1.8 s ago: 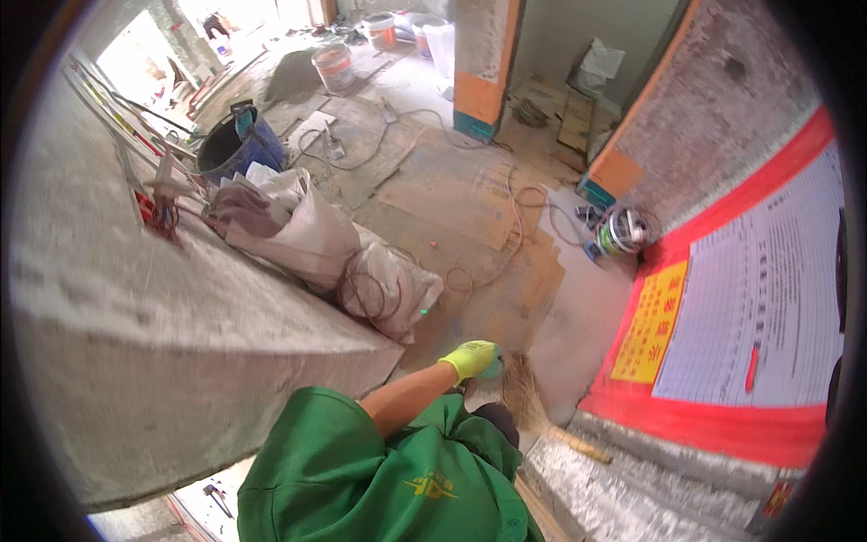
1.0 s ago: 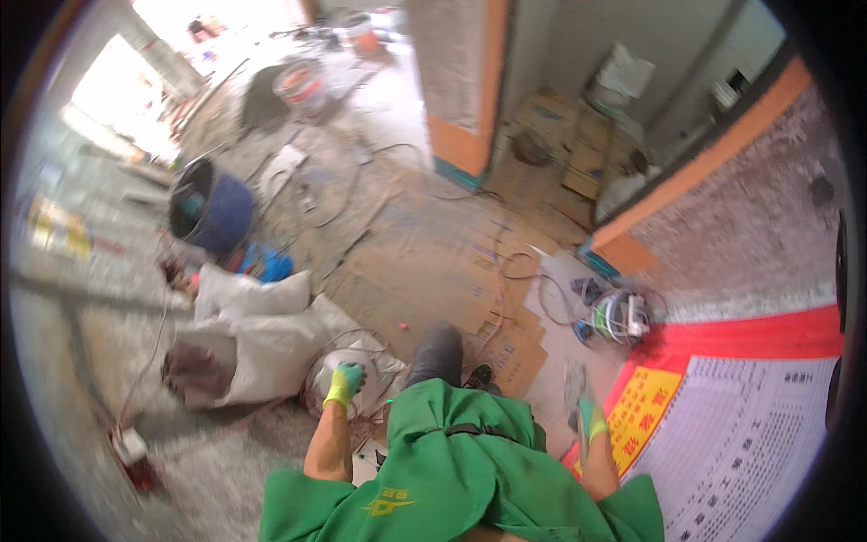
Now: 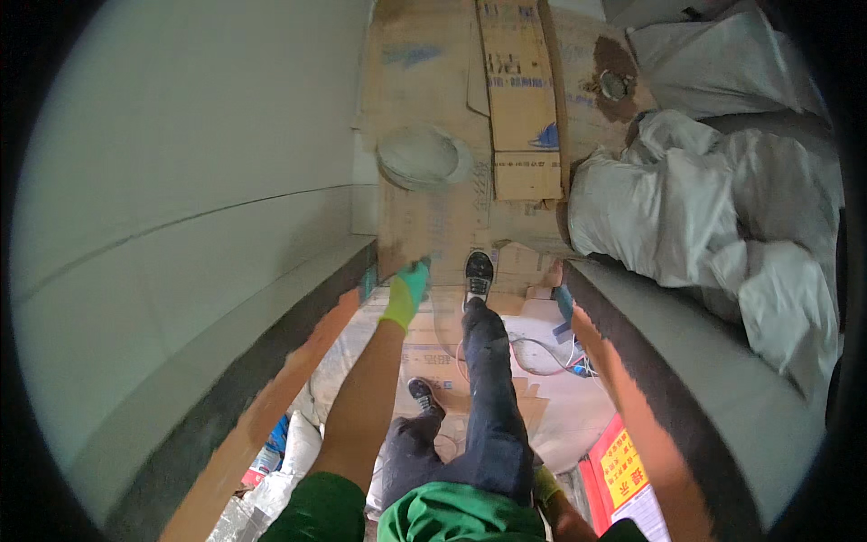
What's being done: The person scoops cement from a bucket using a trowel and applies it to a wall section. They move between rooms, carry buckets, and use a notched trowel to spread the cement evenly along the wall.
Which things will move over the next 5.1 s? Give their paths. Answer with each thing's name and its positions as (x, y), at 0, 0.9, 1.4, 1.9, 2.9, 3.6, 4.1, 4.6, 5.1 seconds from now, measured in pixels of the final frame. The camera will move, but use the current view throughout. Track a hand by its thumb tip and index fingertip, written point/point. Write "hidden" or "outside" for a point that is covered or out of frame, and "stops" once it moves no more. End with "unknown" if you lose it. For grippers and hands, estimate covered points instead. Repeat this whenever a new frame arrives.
round gray cement-stained basin: (423, 159) (472, 380) outside (217, 510) (94, 355) (114, 275) (130, 260) (134, 255) (115, 262)
flat trowel with wooden handle: hidden (545, 432) (434, 509) (315, 452) (212, 325) (138, 243) (117, 270) (127, 237) (130, 192)
left hand: (422, 261)/(428, 264) (437, 375)/(445, 371) (316, 529)/(324, 522) (259, 502)/(259, 494) (117, 362)/(120, 357) (133, 272)/(136, 278) (150, 264)/(155, 270) (154, 267)/(159, 266) (132, 271)/(137, 269)
right hand: (526, 466)/(519, 469) (543, 441)/(532, 448) (446, 520)/(442, 518) (328, 462)/(332, 466) (209, 324)/(220, 338) (135, 241)/(137, 255) (127, 257)/(128, 271) (127, 239)/(126, 249) (126, 186)/(126, 195)

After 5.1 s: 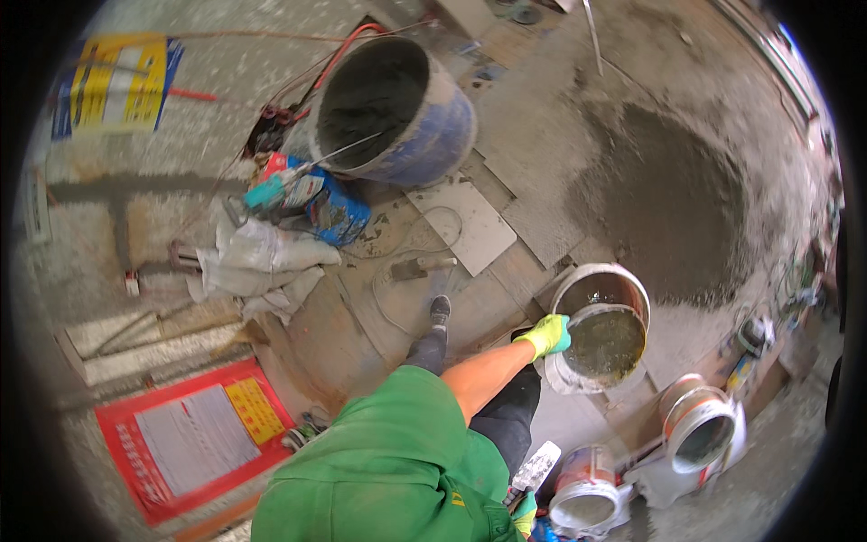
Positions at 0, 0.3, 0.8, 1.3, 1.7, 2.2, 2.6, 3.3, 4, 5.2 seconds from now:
round gray cement-stained basin: (597, 348) (560, 348) (319, 314) (265, 389) (290, 434) (290, 431) (245, 404) (210, 369) (201, 350) (176, 295)
flat trowel with wooden handle: (530, 478) (584, 456) (526, 354) (388, 255) (302, 260) (268, 297) (272, 305) (251, 326) (262, 371) hidden
left hand: (565, 334)/(566, 327) (514, 345)/(521, 332) (309, 347)/(315, 347) (279, 408)/(277, 406) (300, 443)/(300, 438) (295, 440)/(297, 439) (250, 415)/(251, 413) (213, 383)/(213, 381) (202, 367)/(204, 364) (176, 306)/(176, 306)
right hand: (530, 486)/(514, 488) (585, 457)/(569, 465) (526, 353)/(526, 371) (388, 258)/(395, 267) (300, 258)/(307, 261) (266, 296)/(271, 297) (271, 308)/(277, 308) (251, 327)/(253, 333) (262, 371)/(263, 379) (230, 303)/(234, 305)

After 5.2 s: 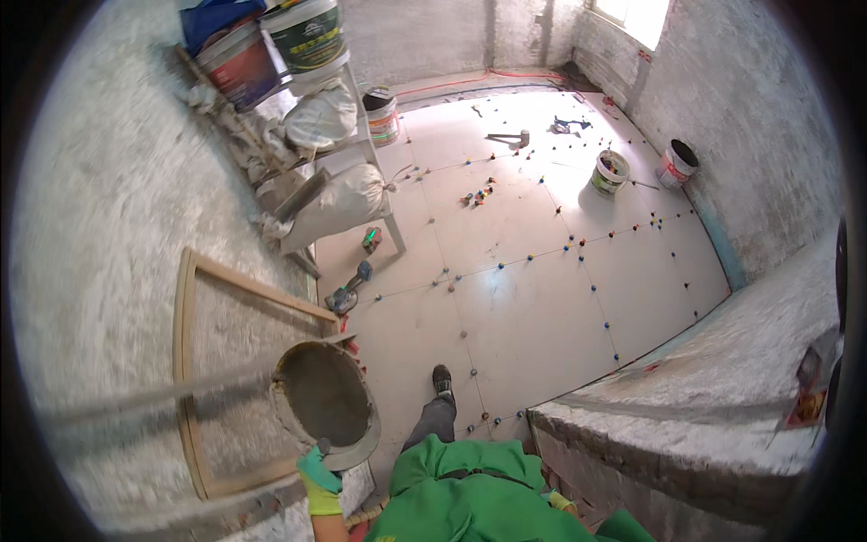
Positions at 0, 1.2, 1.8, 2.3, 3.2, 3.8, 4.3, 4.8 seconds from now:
round gray cement-stained basin: (325, 404) (422, 93) (437, 66) (439, 63) (415, 49) (417, 49) (421, 53) (424, 56)
flat trowel with wooden handle: hidden (542, 161) (463, 45) (446, 47) (415, 32) stops
left hand: (320, 444)/(325, 446) (409, 103)/(411, 108) (429, 74)/(429, 78) (434, 69)/(435, 72) (412, 52)/(414, 56) (415, 53)/(416, 56) (418, 57)/(420, 60) (421, 59)/(422, 63)
right hand: (536, 490)/(534, 492) (544, 159)/(539, 170) (467, 42)/(464, 51) (445, 45)/(445, 50) (416, 30)/(417, 34) (421, 31)/(423, 34) stops

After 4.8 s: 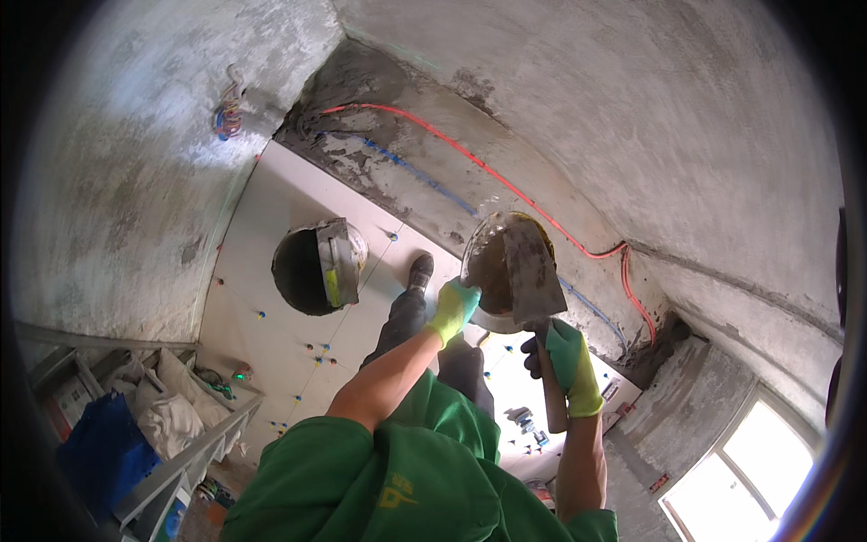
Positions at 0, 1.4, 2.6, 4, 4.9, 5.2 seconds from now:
round gray cement-stained basin: (507, 270) (519, 299) (551, 300) (569, 307) (583, 330) (583, 333)
flat trowel with wooden handle: (539, 306) (534, 327) (568, 335) (594, 338) (601, 365) (615, 366)
left hand: (476, 289)/(475, 286) (497, 301)/(494, 301) (531, 304)/(526, 305) (551, 311)/(543, 314) (568, 332)/(562, 332) (565, 337)/(561, 337)
right hand: (546, 325)/(530, 331) (536, 329)/(523, 333) (566, 336)/(556, 338) (597, 339)/(586, 339) (605, 363)/(593, 363) (615, 370)/(605, 367)

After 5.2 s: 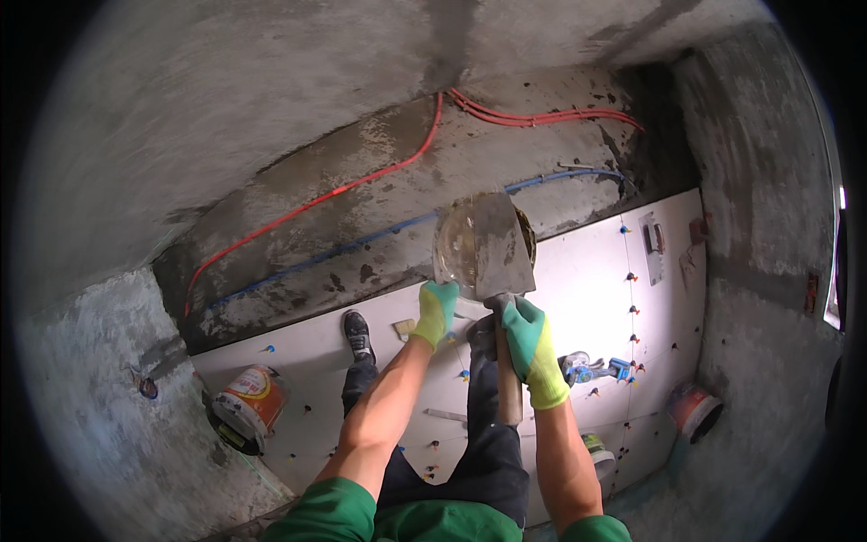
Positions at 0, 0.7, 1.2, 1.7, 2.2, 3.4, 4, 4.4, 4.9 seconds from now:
round gray cement-stained basin: (482, 252) (492, 264) (465, 281) (475, 277) (540, 259) (601, 216) (613, 208) (639, 207) (665, 212)
flat trowel with wooden handle: (505, 287) (514, 301) (471, 314) (486, 316) (561, 298) (642, 242) (664, 228) (681, 231) (704, 248)
left hand: (455, 287)/(454, 290) (467, 291)/(467, 291) (444, 308)/(444, 305) (447, 304)/(447, 302) (510, 283)/(510, 288) (582, 244)/(578, 246) (599, 231)/(591, 236) (622, 229)/(615, 234) (653, 233)/(645, 233)
right hand: (503, 300)/(490, 306) (513, 316)/(505, 327) (468, 325)/(469, 336) (488, 314)/(472, 325) (564, 288)/(544, 300) (641, 248)/(631, 259) (667, 223)/(652, 238) (685, 223)/(670, 237) (705, 245)/(695, 260)

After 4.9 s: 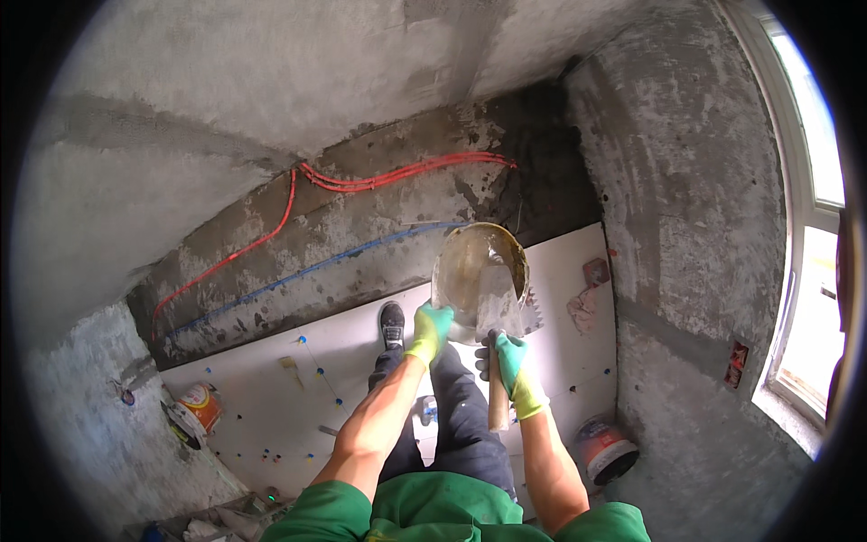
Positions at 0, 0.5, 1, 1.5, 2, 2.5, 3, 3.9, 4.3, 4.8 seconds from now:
round gray cement-stained basin: (480, 280) (475, 300) (470, 302) (472, 290) (447, 286) (436, 286) (433, 288) (481, 297) stops
flat trowel with wooden handle: (499, 332) (495, 339) (490, 342) (475, 322) (458, 316) (450, 312) (434, 327) (488, 324) (499, 328) (499, 327)
left hand: (451, 307)/(450, 304) (445, 328)/(445, 325) (449, 328)/(449, 325) (467, 320)/(466, 319) (449, 318)/(450, 315) (440, 314)/(442, 313) (436, 318)/(438, 316) (469, 323)/(471, 322) (474, 326)/(475, 328) (476, 325)/(478, 327)
right hand: (497, 330)/(484, 344) (493, 338)/(483, 350) (492, 346)/(483, 353) (478, 338)/(479, 345) (456, 319)/(457, 328) (448, 314)/(451, 323) (437, 335)/(442, 345) (487, 321)/(485, 336) (501, 332)/(497, 343) (500, 330)/(494, 339)

